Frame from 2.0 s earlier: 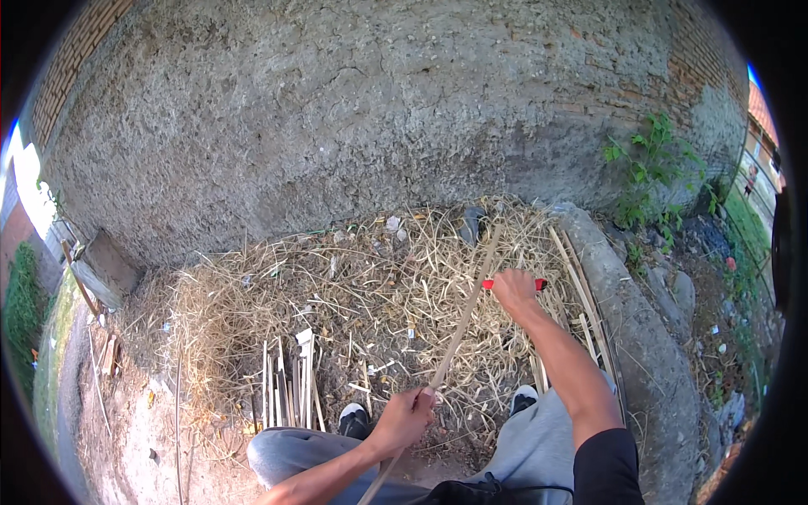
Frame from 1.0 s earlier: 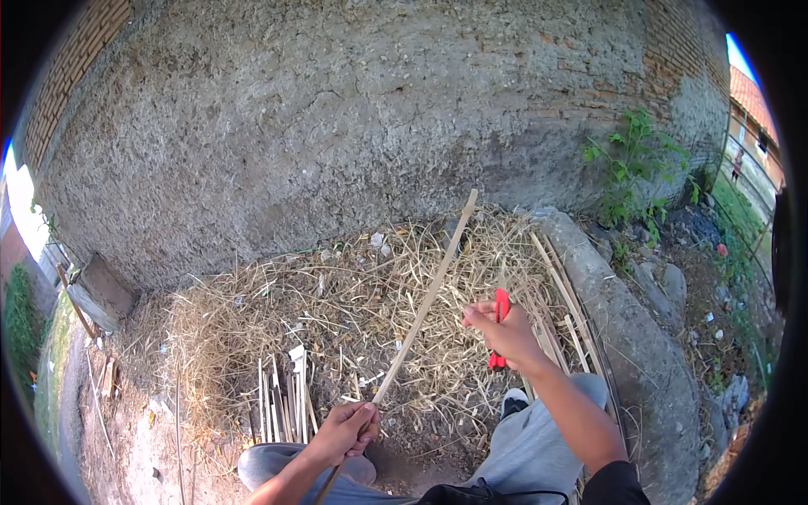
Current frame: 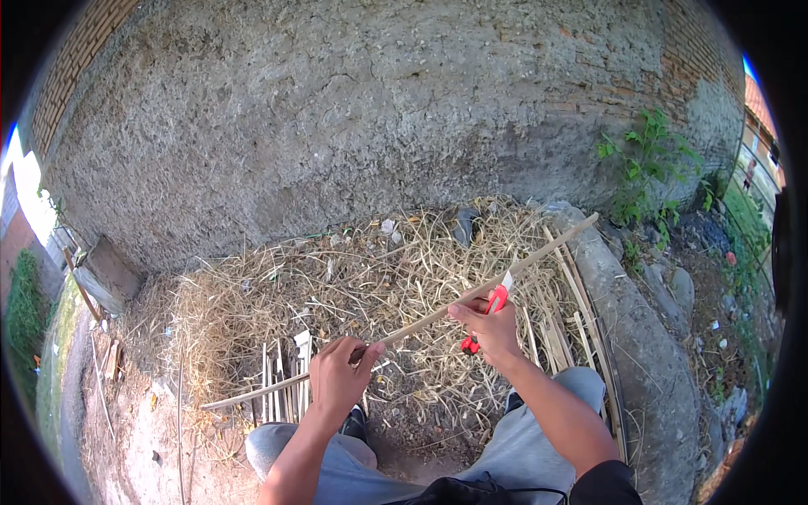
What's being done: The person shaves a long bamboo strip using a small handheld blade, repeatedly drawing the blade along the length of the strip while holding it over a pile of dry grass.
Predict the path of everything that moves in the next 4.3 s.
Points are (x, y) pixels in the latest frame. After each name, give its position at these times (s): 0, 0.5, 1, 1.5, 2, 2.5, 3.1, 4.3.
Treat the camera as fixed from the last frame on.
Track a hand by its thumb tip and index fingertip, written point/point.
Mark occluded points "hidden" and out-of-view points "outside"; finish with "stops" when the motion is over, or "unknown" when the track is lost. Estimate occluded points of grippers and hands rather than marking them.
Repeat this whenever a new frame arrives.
red utility knife: (489, 312) (490, 310) (481, 312) (462, 345) (457, 343) (464, 334) (503, 322) (489, 326)
long thin bamboo strip: (407, 332) (415, 326) (426, 322) (410, 348) (413, 357) (416, 373) (406, 420) (397, 415)
left hand: (381, 347)/(364, 352) (383, 349)/(366, 352) (407, 344)/(404, 341) (405, 364)/(406, 376) (410, 374)/(408, 382) (414, 388)/(411, 399) (395, 443)/(388, 452) (388, 426)/(390, 437)
right hand: (452, 310)/(462, 297) (469, 293)/(467, 296) (467, 289)/(465, 298) (442, 342)/(450, 343) (448, 341)/(450, 343) (453, 335)/(453, 339) (494, 317)/(494, 322) (490, 336)/(490, 318)

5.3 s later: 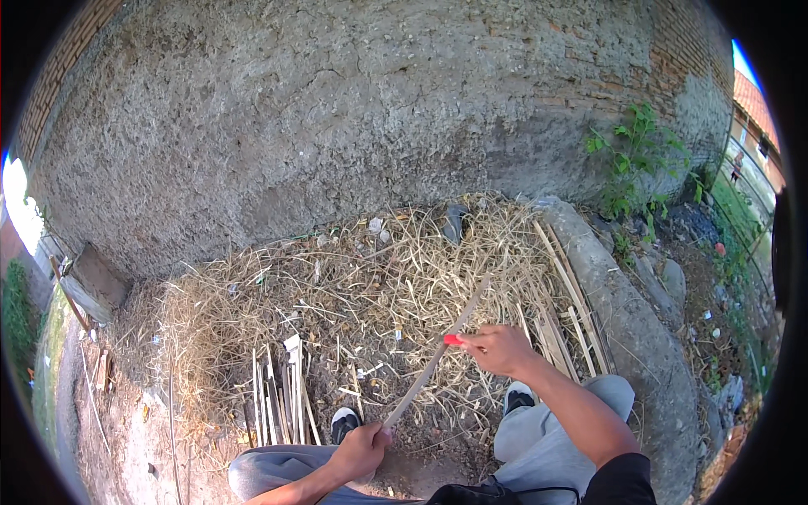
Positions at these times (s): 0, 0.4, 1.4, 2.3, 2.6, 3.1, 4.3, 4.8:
red utility knife: (471, 343) (493, 310) (511, 292) (438, 375) (438, 377) (450, 355) (526, 288) (446, 367)
long thin bamboo strip: (395, 415) (391, 405) (414, 406) (403, 381) (404, 381) (407, 387) (384, 418) (394, 401)
left hand: (388, 433)/(386, 442) (382, 421)/(387, 435) (401, 422)/(407, 433) (393, 395)/(399, 416) (394, 397)/(398, 423) (397, 406)/(401, 434) (370, 434)/(368, 458) (386, 414)/(388, 432)
right hand: (479, 333)/(475, 331) (491, 311)/(489, 303) (508, 292)/(514, 292) (428, 378)/(434, 368) (429, 381)/(436, 368) (444, 355)/(452, 349) (521, 286)/(527, 294) (437, 369)/(440, 366)

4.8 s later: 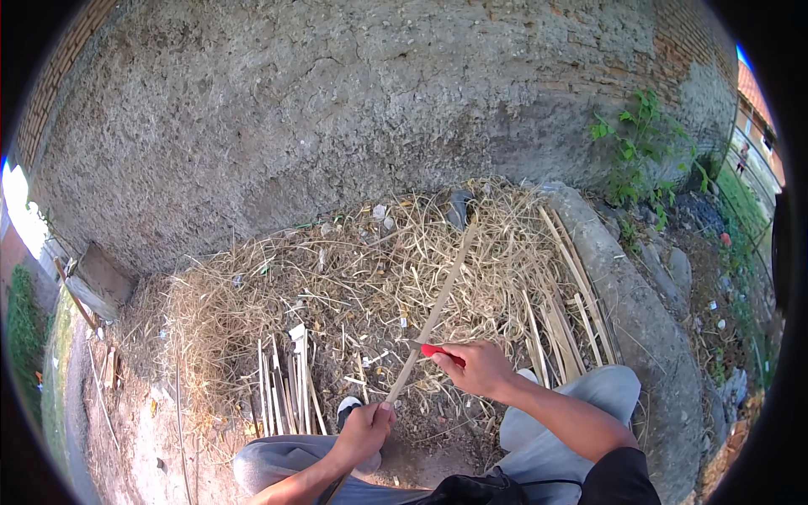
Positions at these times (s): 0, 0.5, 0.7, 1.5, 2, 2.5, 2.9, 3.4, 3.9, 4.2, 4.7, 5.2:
red utility knife: (447, 356) (474, 324) (482, 313) (467, 319) (520, 284) (477, 305) (485, 306) (532, 284) (556, 252) (548, 249) (566, 244) (608, 432)
long thin bamboo strip: (395, 391) (398, 414) (398, 414) (396, 407) (394, 427) (393, 410) (393, 410) (406, 375) (391, 293) (385, 296) (279, 293) (267, 481)
left hand: (388, 405)/(390, 423) (391, 431)/(390, 444) (388, 433)/(389, 439) (386, 431)/(387, 423) (381, 446)/(382, 444) (383, 427)/(385, 423) (380, 429)/(382, 422) (362, 421)/(368, 399) (365, 309)/(358, 299) (359, 304)/(357, 305) (246, 324)/(249, 328) (280, 495)/(281, 495)
right hand: (438, 358)/(441, 355) (465, 324)/(472, 320) (476, 311)/(479, 309) (455, 323)/(461, 316) (515, 282)/(521, 293) (473, 303)/(470, 313) (474, 307)/(480, 317) (522, 256)/(512, 265) (559, 228)/(546, 228) (554, 219)/(539, 222) (558, 220)/(547, 218) (599, 442)/(598, 440)

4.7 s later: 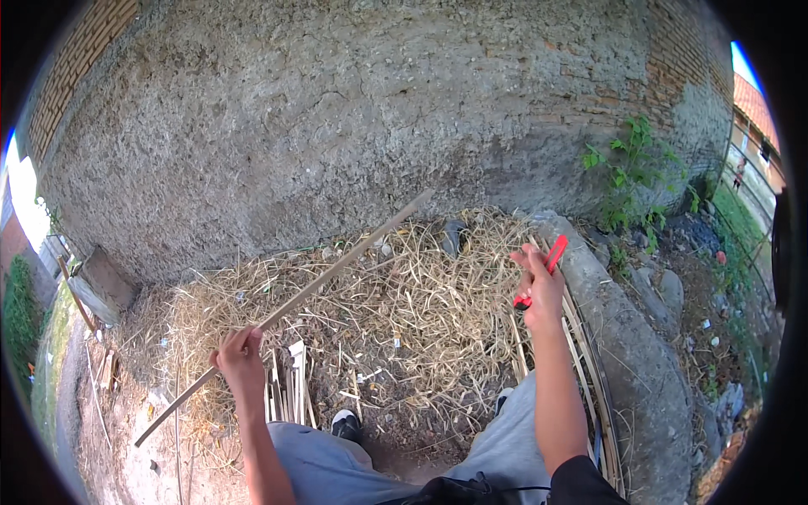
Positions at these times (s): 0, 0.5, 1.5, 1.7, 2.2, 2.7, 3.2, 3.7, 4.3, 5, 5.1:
red utility knife: (542, 271) (593, 448) (581, 468) (571, 469) (570, 448) (558, 409) (552, 400) (564, 398) (582, 395) (643, 320) (651, 306)
long thin bamboo strip: (285, 307) (261, 483) hidden hidden hidden hidden hidden hidden hidden hidden hidden
left hand: (255, 332)/(257, 336) (272, 497)/(274, 498) (297, 482)/(298, 481) (298, 482)/(298, 480) (294, 483)/(294, 480) (294, 487)/(293, 483) (292, 495)/(291, 490) (292, 503)/(290, 496) outside/(289, 498) (236, 478)/(232, 476) (231, 468)/(227, 466)
right hand: (533, 250)/(525, 248) (584, 457)/(583, 456) (570, 474)/(579, 474) (562, 475)/(571, 475) (559, 446)/(559, 448) (550, 408)/(551, 407) (540, 403)/(541, 403) (544, 401)/(546, 401) (576, 394)/(575, 401) unknown

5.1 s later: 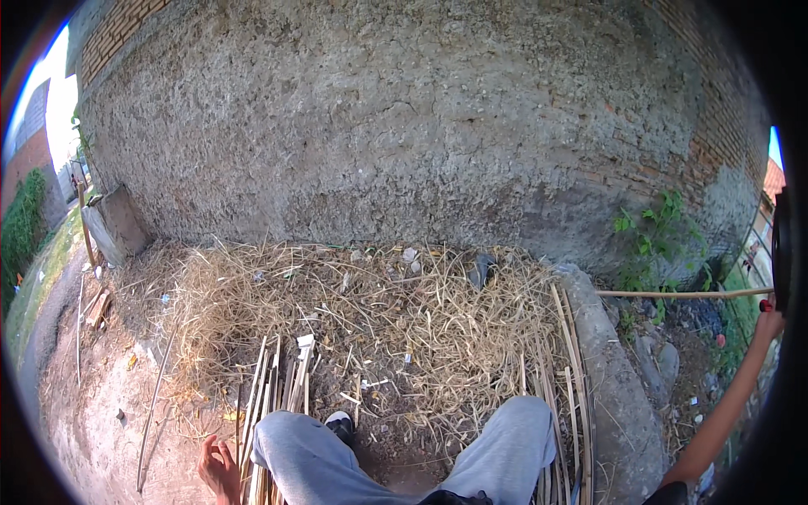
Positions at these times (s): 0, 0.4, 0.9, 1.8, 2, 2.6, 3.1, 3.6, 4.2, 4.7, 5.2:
red utility knife: (654, 368) (690, 318) (567, 324) (563, 325) (561, 323) (555, 326) (553, 327) (535, 314) (492, 326) (555, 309) (540, 322)
long wider bamboo strip: hidden (623, 298) (480, 317) (472, 315) (468, 314) (453, 312) (455, 316) (427, 314) (426, 320) (553, 228) (501, 308)
left hand: (220, 445)/(216, 441) (253, 397)/(243, 382) (394, 330)/(394, 314) (377, 332)/(376, 312) (380, 329)/(378, 316) (368, 323)/(369, 316) (380, 331)/(367, 323) (363, 326)/(347, 324) (364, 321)/(348, 300) (374, 316)/(361, 293) (426, 349)/(423, 329)

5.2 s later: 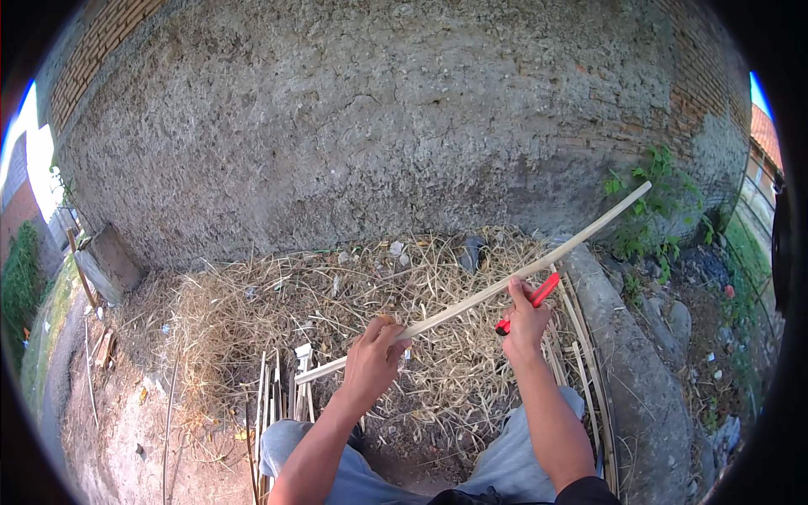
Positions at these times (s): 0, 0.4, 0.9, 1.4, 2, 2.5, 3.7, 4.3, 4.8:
red utility knife: (529, 303) (531, 308) (534, 311) (527, 306) (508, 310) (503, 316) (475, 327) (456, 335) (445, 364)
long wider bamboo strip: (484, 294) (465, 299) (432, 315) (437, 306) (431, 307) (424, 310) (419, 322) (414, 353) (418, 369)
left hand: (407, 348)/(401, 327) (379, 338)/(379, 327) (339, 337)/(344, 325) (320, 338)/(322, 324) (296, 330)/(299, 322) (306, 326)/(309, 317) (411, 343)/(407, 324) (399, 365)/(411, 379) (409, 373)/(421, 388)
right hand: (516, 279)/(513, 281) (530, 276)/(520, 278) (530, 282)/(522, 281) (519, 284)/(509, 281) (489, 295)/(480, 289) (491, 299)/(481, 295) (452, 317)/(443, 317) (457, 339)/(459, 336) (442, 366)/(446, 359)

